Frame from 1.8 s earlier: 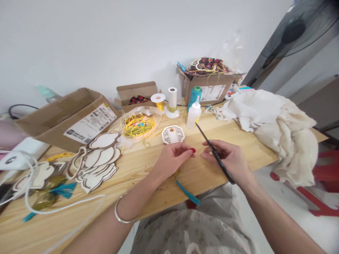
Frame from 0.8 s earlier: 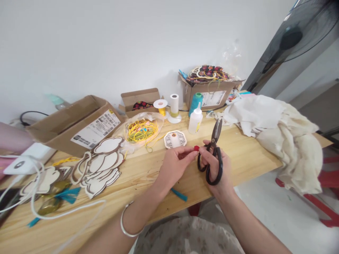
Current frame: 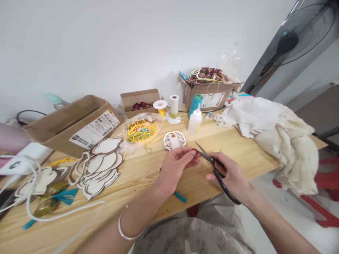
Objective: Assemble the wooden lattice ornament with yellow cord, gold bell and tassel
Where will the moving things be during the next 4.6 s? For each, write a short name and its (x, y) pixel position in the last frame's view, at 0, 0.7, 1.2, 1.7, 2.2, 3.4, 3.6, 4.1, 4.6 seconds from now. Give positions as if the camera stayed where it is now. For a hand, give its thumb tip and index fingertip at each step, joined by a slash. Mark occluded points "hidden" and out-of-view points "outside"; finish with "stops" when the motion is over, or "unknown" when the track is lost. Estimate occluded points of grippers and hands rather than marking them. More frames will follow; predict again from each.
black scissors: (216, 167) (217, 174) (216, 174) (217, 173) (222, 174) (226, 176) (227, 176) (216, 160) (218, 157)
small red fabric piece: (197, 152) (195, 151) (195, 152) (196, 153) (198, 156) (199, 160) (199, 159) (200, 164) (201, 159)
left hand: (197, 152)/(198, 153) (196, 152)/(198, 154) (196, 152)/(198, 154) (196, 153)/(199, 155) (199, 156)/(201, 159) (201, 161)/(202, 164) (202, 163)/(202, 163) (205, 168)/(204, 169) (205, 160)/(205, 162)
right hand: (205, 174)/(206, 158) (202, 172)/(200, 171) (200, 173)/(198, 169) (202, 173)/(201, 171) (207, 173)/(211, 179) (212, 178)/(217, 184) (211, 177)/(216, 182) (201, 165)/(204, 155) (204, 159)/(205, 152)

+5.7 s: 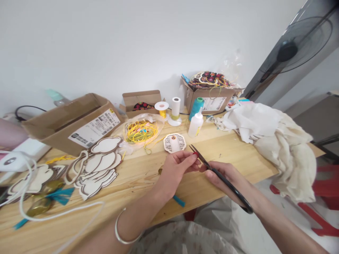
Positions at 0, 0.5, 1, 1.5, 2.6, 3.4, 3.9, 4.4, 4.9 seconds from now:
black scissors: (219, 176) (218, 175) (220, 175) (226, 179) (195, 150) (189, 145) (189, 140) (190, 141) (186, 147)
small red fabric piece: (195, 155) (196, 155) (197, 156) (200, 161) (173, 138) (164, 138) (171, 138) stops
left hand: (198, 156)/(199, 159) (198, 155)/(199, 158) (199, 158)/(201, 159) (202, 162)/(203, 165) (176, 138)/(176, 141) (165, 136)/(164, 136) (172, 139)/(171, 138) stops
right hand: (204, 172)/(205, 179) (204, 172)/(206, 179) (205, 175)/(207, 180) (211, 179)/(212, 183) (182, 150)/(196, 156) (180, 149)/(181, 145) (183, 145)/(185, 140) (182, 147)/(186, 142) (180, 150)/(181, 145)

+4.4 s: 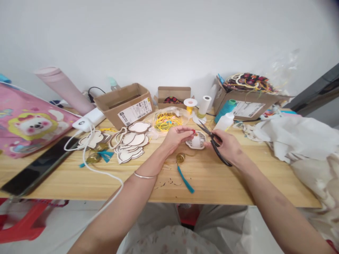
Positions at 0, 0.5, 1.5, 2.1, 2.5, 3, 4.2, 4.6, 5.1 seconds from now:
black scissors: (213, 140) (208, 144) (209, 145) (214, 144) (211, 145) (210, 145) (220, 138) (213, 136) (219, 134)
small red fabric piece: (194, 132) (195, 131) (196, 135) (195, 133) (195, 132) (195, 132) (198, 134) (203, 139) (201, 133)
left hand: (194, 132)/(193, 130) (195, 133)/(195, 131) (197, 135)/(197, 133) (197, 132)/(193, 124) (196, 132)/(192, 122) (196, 132)/(192, 123) (199, 135)/(196, 123) (203, 140)/(204, 127) (202, 134)/(203, 134)
right hand: (204, 143)/(208, 139) (201, 145)/(203, 142) (201, 146)/(202, 143) (206, 147)/(209, 142) (203, 146)/(206, 146) (202, 146)/(206, 146) (206, 141)/(211, 135) (203, 140)/(206, 131) (207, 138)/(211, 131)

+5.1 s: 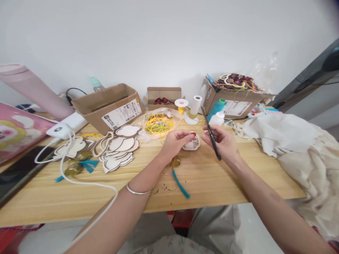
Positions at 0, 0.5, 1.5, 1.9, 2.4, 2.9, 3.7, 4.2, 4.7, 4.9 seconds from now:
black scissors: (211, 135) (205, 145) (204, 146) (204, 146) (213, 145) (212, 148) (210, 148) (219, 149) stops
small red fabric piece: (194, 134) (189, 129) (189, 131) (189, 131) (190, 132) (193, 133) (192, 134) (196, 137) (197, 140) (197, 141)
left hand: (195, 136)/(195, 136) (190, 130)/(192, 131) (191, 131)/(192, 133) (190, 130)/(192, 133) (192, 133)/(193, 134) (194, 134)/(195, 134) (193, 133)/(194, 134) (197, 137)/(198, 140) (198, 139)/(198, 143) (198, 139)/(199, 143)
right hand: (200, 139)/(203, 131) (193, 143)/(193, 147) (192, 143)/(195, 149) (192, 142)/(195, 149) (202, 146)/(203, 146) (200, 145)/(205, 153) (199, 146)/(206, 153) (208, 149)/(207, 155) (207, 151)/(208, 158) (208, 151)/(209, 158)

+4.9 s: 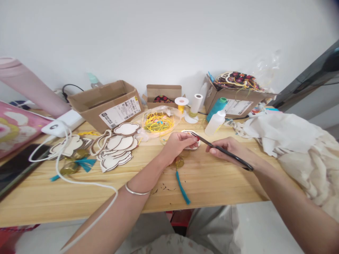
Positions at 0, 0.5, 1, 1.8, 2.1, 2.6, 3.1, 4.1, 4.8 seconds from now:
black scissors: (222, 150) (222, 150) (221, 149) (218, 150) (217, 150) (216, 150) (215, 149) (215, 150) (219, 152)
right hand: (209, 150)/(210, 158) (209, 153)/(212, 158) (208, 149)/(210, 156) (208, 148)/(208, 156) (206, 148)/(205, 155) (203, 148)/(203, 153) (202, 147)/(202, 154) (202, 148)/(206, 155) (205, 153)/(210, 158)

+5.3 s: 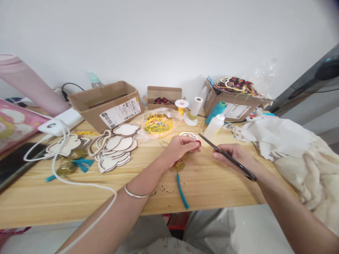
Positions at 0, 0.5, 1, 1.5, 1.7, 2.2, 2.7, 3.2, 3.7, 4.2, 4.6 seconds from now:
black scissors: (227, 156) (212, 142) (213, 139) (216, 151) (216, 152) (215, 152) (215, 152) (215, 152) (217, 150) (215, 152) (210, 151)
small red fabric piece: (199, 143) (199, 146) (199, 141) (195, 137) (195, 138) (195, 139) (194, 138) (194, 138) (194, 137) (193, 134) (191, 134)
left hand: (201, 144)/(202, 147) (203, 149)/(202, 150) (201, 143)/(201, 141) (196, 136)/(197, 137) (196, 137)/(197, 137) (196, 137)/(198, 138) (196, 137)/(197, 139) (195, 136)/(197, 139) (195, 136)/(197, 139) (193, 133)/(194, 134) (192, 133)/(193, 133)
right hand: (210, 156)/(218, 159) (199, 149)/(202, 139) (200, 143)/(204, 135) (202, 152)/(204, 153) (202, 151)/(205, 156) (201, 151)/(205, 157) (200, 153)/(207, 158) (200, 153)/(206, 158) (202, 147)/(205, 153) (203, 151)/(206, 155) (197, 147)/(200, 154)

